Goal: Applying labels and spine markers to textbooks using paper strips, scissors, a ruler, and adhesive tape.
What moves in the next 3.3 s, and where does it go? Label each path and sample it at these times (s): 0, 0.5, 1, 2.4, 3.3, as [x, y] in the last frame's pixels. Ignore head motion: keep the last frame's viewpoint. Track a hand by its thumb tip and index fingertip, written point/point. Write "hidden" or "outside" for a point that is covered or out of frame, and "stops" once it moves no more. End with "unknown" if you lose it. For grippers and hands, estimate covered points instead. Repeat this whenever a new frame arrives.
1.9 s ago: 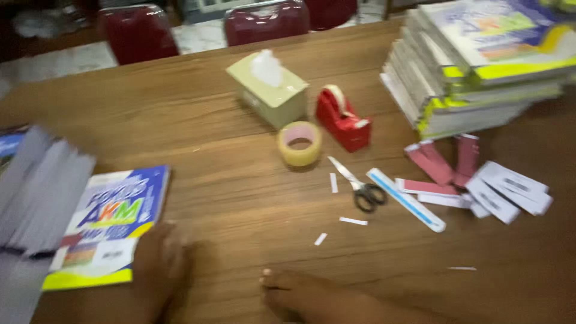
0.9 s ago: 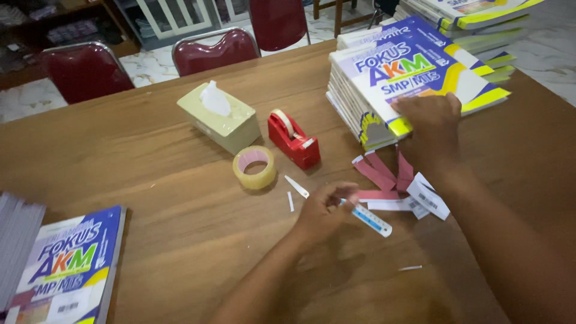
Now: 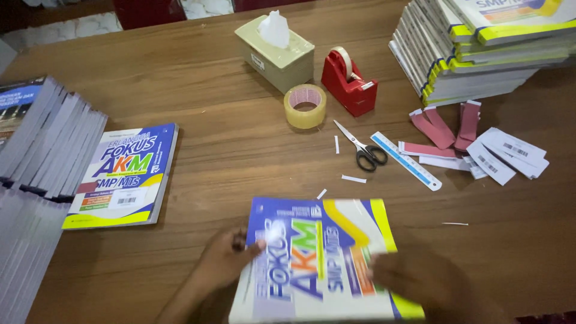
Fokus AKM textbook without barcode label: [322, 261] [312, 202] stops
left hand: [261, 245]/[256, 245] [268, 197]/[250, 176] [330, 223]/[294, 170] [303, 198]/[302, 174] [314, 203]/[305, 185]
right hand: [385, 287]/[373, 278] [362, 257]/[354, 201] [337, 211]/[330, 174] [345, 199]/[332, 182] [353, 185]/[340, 176]

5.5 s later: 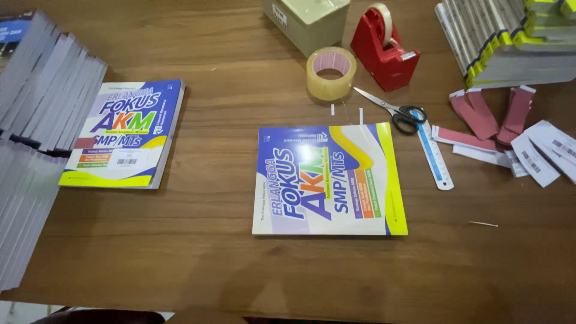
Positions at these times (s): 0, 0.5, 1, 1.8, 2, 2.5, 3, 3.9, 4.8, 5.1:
pink paper strip: [471, 114] [471, 114] [471, 114] [471, 114] [470, 101] [473, 99] [478, 96] [417, 128] [320, 169] [316, 176]

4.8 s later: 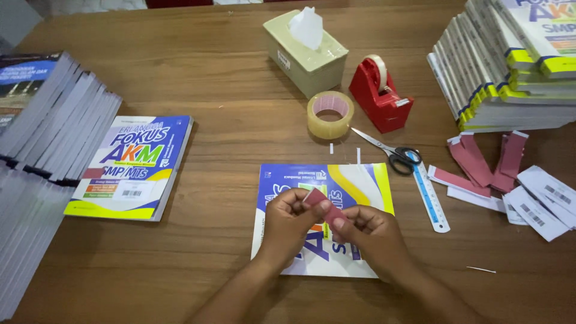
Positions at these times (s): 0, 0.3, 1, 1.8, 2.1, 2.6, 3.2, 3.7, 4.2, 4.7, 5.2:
pink paper strip: [326, 209] [321, 216] [324, 207] [330, 223] [339, 212] [331, 215] [283, 206] [287, 214] [293, 216] stops
black-handled scissors: [387, 150] [387, 150] [396, 151] [379, 194] [404, 193] [402, 200] [345, 229] [334, 243] stops
left hand: [324, 205]/[321, 203] [313, 196]/[316, 193] [322, 204]/[321, 193] [336, 225]/[328, 188] [323, 214]/[315, 182] [358, 237]/[352, 216] [311, 207]/[312, 200] [317, 216]/[315, 210] [321, 218]/[319, 212] stops
right hand: [338, 227]/[336, 220] [325, 243]/[327, 246] [408, 168]/[415, 167] [348, 228]/[357, 224] [370, 215]/[376, 210] [365, 217]/[371, 217] [334, 259]/[331, 242] [324, 269]/[323, 265] [327, 265]/[324, 265] [328, 266]/[324, 267] [329, 268]/[322, 261]

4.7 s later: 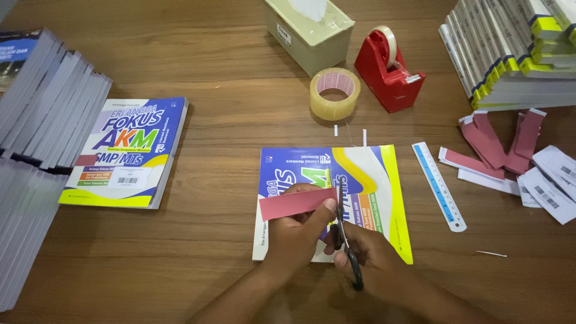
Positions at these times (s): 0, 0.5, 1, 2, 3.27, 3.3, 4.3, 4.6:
pink paper strip: [298, 203] [298, 204] [299, 204] [299, 206] [296, 203] [296, 203] [323, 192] [333, 193]
black-handled scissors: [342, 226] [342, 226] [342, 225] [342, 226] [340, 224] [340, 224] [394, 192] [389, 187]
left hand: [329, 206]/[326, 198] [329, 205]/[325, 199] [329, 205]/[325, 198] [330, 206]/[326, 198] [327, 204]/[323, 196] [327, 204]/[323, 197] [335, 209]/[342, 206] [344, 217]/[347, 201]
right hand: [334, 253]/[330, 253] [335, 255]/[327, 246] [336, 253]/[327, 249] [336, 254]/[329, 249] [331, 255]/[333, 257] [331, 255]/[333, 258] [353, 227]/[356, 208] [356, 216]/[362, 211]

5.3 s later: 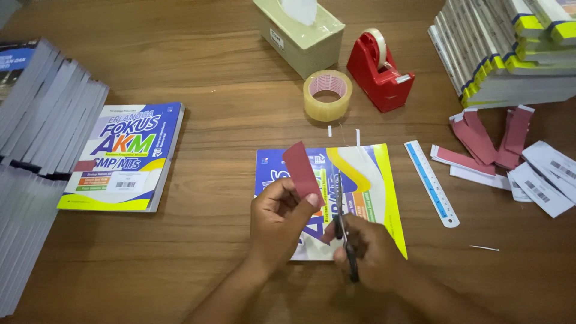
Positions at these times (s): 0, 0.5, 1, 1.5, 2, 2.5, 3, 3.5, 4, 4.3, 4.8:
black-handled scissors: [341, 219] [333, 227] stops
right hand: [334, 258]/[331, 240] [330, 263]/[322, 253] [329, 260]/[322, 253] [329, 260]/[322, 252] [328, 260]/[321, 252] [330, 259]/[322, 253] [329, 261]/[322, 252] [331, 261]/[322, 253] [331, 260]/[323, 253] [330, 261]/[324, 255] [327, 261]/[327, 259]

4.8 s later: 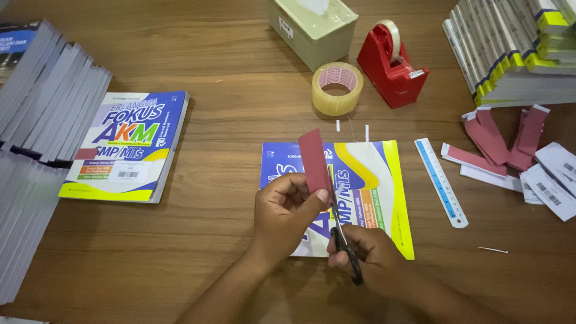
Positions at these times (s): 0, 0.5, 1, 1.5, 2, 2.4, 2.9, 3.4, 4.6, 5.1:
pink paper strip: [316, 166] [314, 164] [308, 168] [324, 185] [325, 185] [324, 186] [320, 185] [320, 198] [322, 200] [318, 208]
left hand: [323, 196]/[322, 189] [322, 195]/[322, 190] [311, 186]/[315, 183] [325, 198]/[324, 199] [327, 198]/[325, 200] [327, 198]/[326, 199] [319, 194]/[319, 190] [319, 191]/[318, 192] [319, 194]/[318, 192] [312, 186]/[313, 189]

